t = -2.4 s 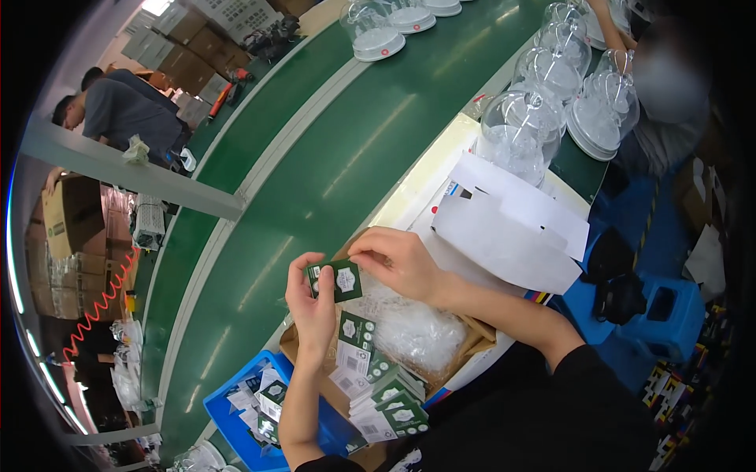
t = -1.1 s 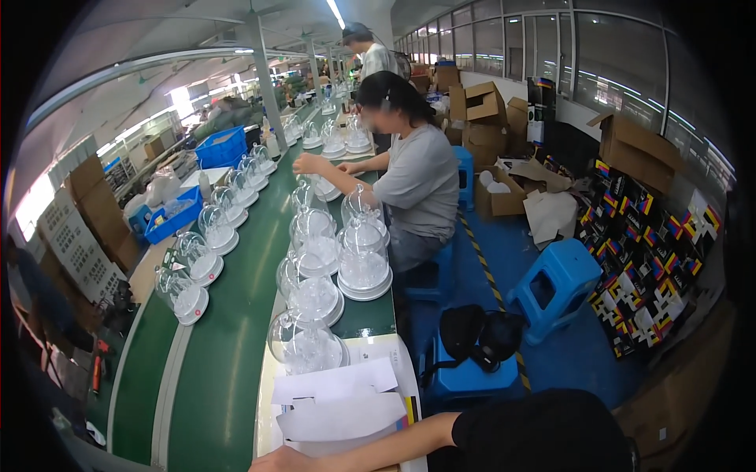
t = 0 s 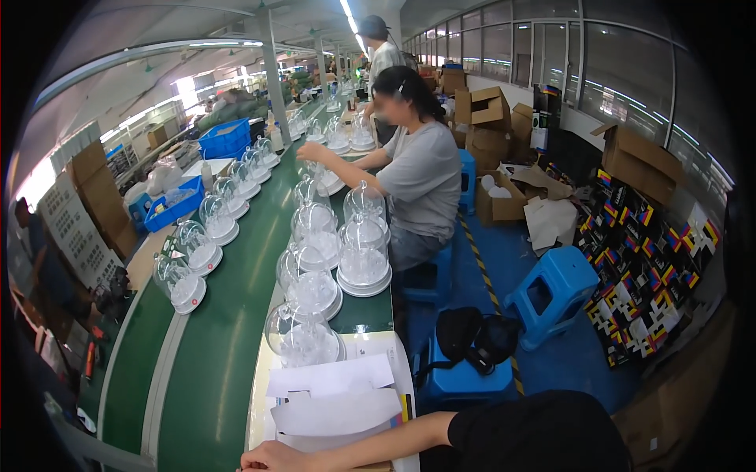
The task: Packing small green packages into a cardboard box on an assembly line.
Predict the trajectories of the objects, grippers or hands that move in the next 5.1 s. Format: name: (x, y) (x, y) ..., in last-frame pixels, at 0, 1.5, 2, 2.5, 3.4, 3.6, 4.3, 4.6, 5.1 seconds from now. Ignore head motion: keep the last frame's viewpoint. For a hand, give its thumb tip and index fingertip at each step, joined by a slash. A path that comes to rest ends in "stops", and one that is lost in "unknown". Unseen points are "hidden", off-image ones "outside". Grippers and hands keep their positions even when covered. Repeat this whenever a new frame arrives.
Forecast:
right hand: outside/(249, 471) outside outside outside outside outside stops

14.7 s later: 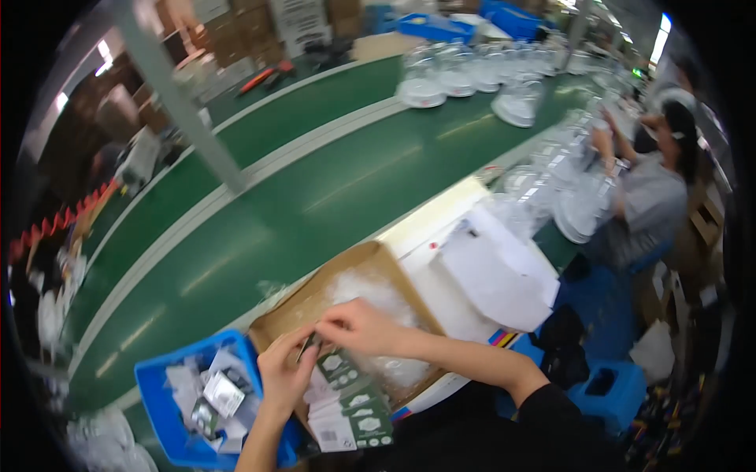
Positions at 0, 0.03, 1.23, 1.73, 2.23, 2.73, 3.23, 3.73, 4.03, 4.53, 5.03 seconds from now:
left hand: (313, 348)/(309, 331) (306, 349)/(303, 333) (283, 335)/(279, 335) (282, 340)/(278, 333) (275, 333)/(273, 333) (286, 340)/(280, 326) (289, 342)/(268, 318) (291, 344)/(267, 318) (290, 344)/(266, 316) (293, 349)/(274, 323) (290, 340)/(269, 315)
right hand: (321, 329)/(325, 335) (316, 330)/(320, 335) (300, 324)/(295, 328) (299, 355)/(294, 355) (309, 346)/(303, 342) (307, 342)/(298, 341) (299, 346)/(294, 342) (299, 345)/(294, 342) (299, 344)/(294, 341) (301, 350)/(296, 347) (306, 346)/(301, 344)

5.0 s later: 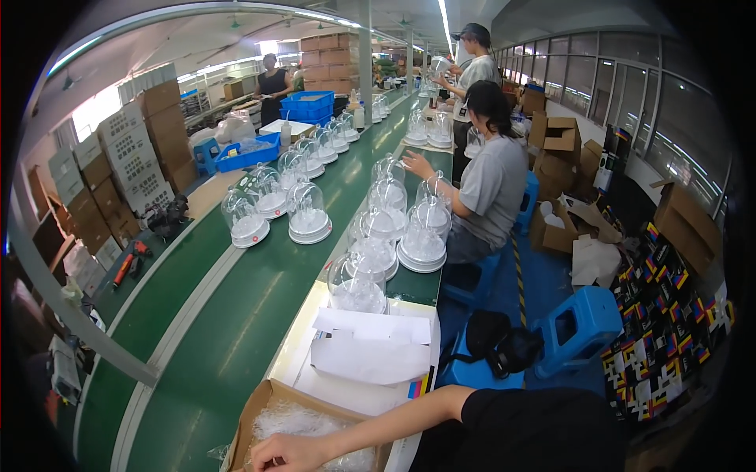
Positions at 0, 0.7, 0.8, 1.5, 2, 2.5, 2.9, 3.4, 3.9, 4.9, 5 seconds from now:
green folded hang tag: hidden hidden hidden (285, 273) (284, 208) (275, 216) (273, 222) (266, 229) (270, 231) hidden hidden
clear dome lamp with white base: (308, 215) (308, 215) (308, 215) (308, 215) (308, 215) (308, 215) (308, 215) (308, 215) (308, 215) (277, 241) (262, 243)
thin clear plastic tag fastener: hidden hidden hidden (284, 238) (290, 194) (282, 201) (279, 202) (276, 203) hidden hidden hidden
left hand: outside/(232, 467) outside outside (279, 258)/(274, 242) (282, 197)/(281, 193) (277, 200)/(277, 199) (274, 208)/(274, 205) (278, 205)/(277, 199) (281, 213)/(279, 206) (263, 223)/(264, 216) (237, 227)/(236, 223)
right hand: outside outside outside (295, 230)/(293, 229) (295, 189)/(297, 189) (290, 198)/(294, 198) (289, 203)/(291, 199) (283, 205)/(287, 203) (282, 211)/(289, 211) (369, 230)/(367, 223) (429, 238)/(428, 234)

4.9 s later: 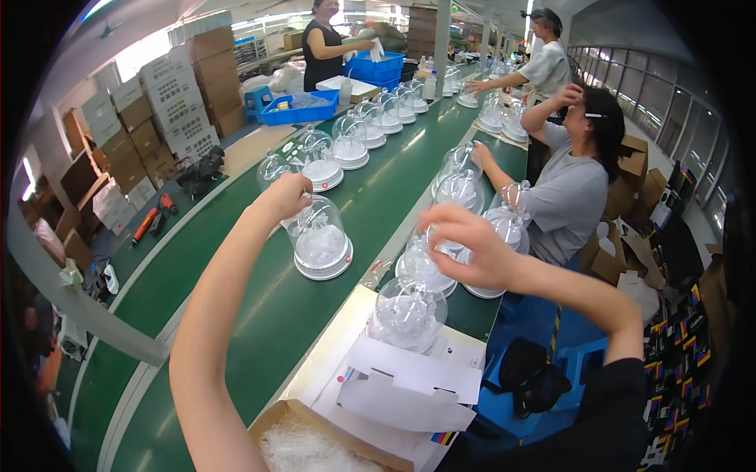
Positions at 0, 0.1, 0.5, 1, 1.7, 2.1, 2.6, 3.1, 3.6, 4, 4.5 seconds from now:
clear dome lamp with white base: (319, 237) (299, 235) (204, 223) (159, 262) (96, 426) stops
green folded hang tag: hidden hidden hidden hidden outside outside outside outside (256, 465) (234, 455) (225, 453)
left hand: (305, 201)/(307, 192) (272, 202)/(272, 196) (177, 192)/(174, 188) (133, 241)/(130, 232) (198, 347)/(201, 333) outside outside outside (246, 471)/(231, 455) outside/(219, 460) outside/(239, 464)
right hand: (442, 253)/(442, 245) (507, 275)/(508, 271) (564, 325)/(563, 327) (555, 403)/(557, 400) (555, 362)/(554, 364) (543, 341)/(539, 339) (305, 446)/(295, 431) (273, 439)/(271, 434) (264, 430)/(262, 429) (253, 469)/(249, 463) (253, 468)/(238, 461)

